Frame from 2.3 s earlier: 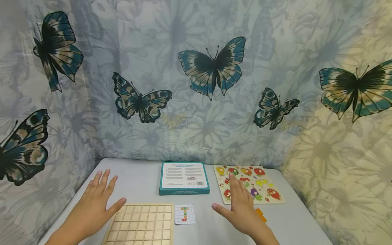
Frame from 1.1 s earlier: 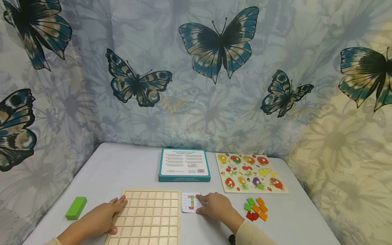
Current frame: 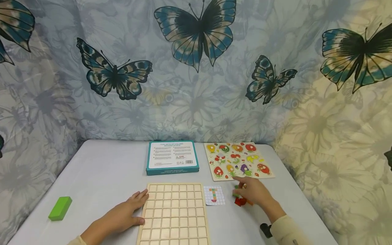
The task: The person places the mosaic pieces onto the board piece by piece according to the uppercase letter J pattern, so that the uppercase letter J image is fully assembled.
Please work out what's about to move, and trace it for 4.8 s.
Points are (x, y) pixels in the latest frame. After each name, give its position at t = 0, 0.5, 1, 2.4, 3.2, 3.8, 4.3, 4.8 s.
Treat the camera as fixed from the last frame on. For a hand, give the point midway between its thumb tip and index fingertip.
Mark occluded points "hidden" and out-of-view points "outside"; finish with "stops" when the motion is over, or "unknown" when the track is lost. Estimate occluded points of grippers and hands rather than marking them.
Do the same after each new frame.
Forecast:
orange square tile: (247, 188) (247, 188) (249, 186) (166, 194) stops
green square tile: (238, 188) (238, 188) (238, 188) (238, 188) (238, 188) (238, 187) (240, 185) (196, 189)
right hand: (238, 188) (254, 189) (257, 189) (173, 196) (205, 186) (245, 188) (248, 188) (205, 191)

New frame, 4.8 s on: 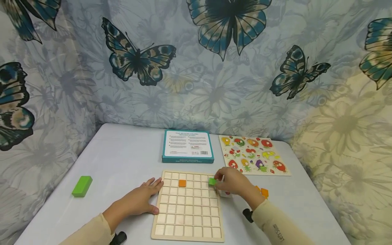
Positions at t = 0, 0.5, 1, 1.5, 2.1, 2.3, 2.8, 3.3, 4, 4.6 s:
green square tile: (212, 182) (191, 184) stops
orange square tile: (265, 193) (265, 193) (265, 193) (265, 193) (265, 189) (248, 184) (200, 184) (197, 184) stops
right hand: (222, 184) (199, 186) (202, 183) (268, 187) (273, 193) (255, 188) (208, 186) (205, 186) (258, 185) (272, 200)

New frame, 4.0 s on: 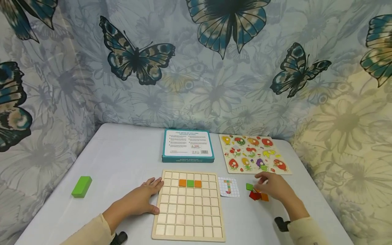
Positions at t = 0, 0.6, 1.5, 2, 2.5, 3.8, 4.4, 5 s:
orange square tile: (265, 197) (265, 197) (255, 191) (196, 191) (190, 191) stops
green square tile: (249, 186) (249, 186) (249, 186) (249, 186) (249, 186) (249, 186) (250, 186) (234, 183)
right hand: (259, 184) (273, 199) (263, 196) (205, 193) (198, 193) (265, 191) (258, 189) (242, 187)

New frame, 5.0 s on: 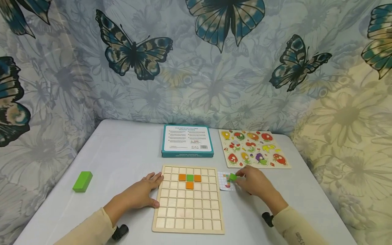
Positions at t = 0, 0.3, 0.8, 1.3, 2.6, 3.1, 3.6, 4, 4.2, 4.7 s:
green square tile: (233, 178) (196, 191) (189, 193) stops
orange square tile: (257, 182) (257, 182) (257, 182) (257, 182) (257, 182) (214, 192) (190, 203) stops
right hand: (242, 181) (206, 191) (197, 194) (196, 195) (266, 185) (223, 194) (199, 205) (195, 206) (205, 201) (259, 194)

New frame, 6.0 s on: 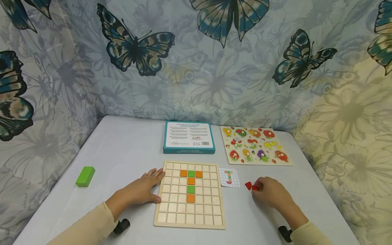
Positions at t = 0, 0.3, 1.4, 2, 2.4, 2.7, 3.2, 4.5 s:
red quarter-circle tile: (255, 188) (244, 191) (189, 207) (190, 207) (190, 207) (190, 207) hidden hidden
red quarter-circle tile: (248, 185) (248, 185) (248, 185) (248, 185) (246, 187) (247, 187) (187, 210) (182, 207)
right hand: (260, 193) (247, 196) (194, 211) (252, 187) (253, 192) (253, 193) (195, 213) (189, 211)

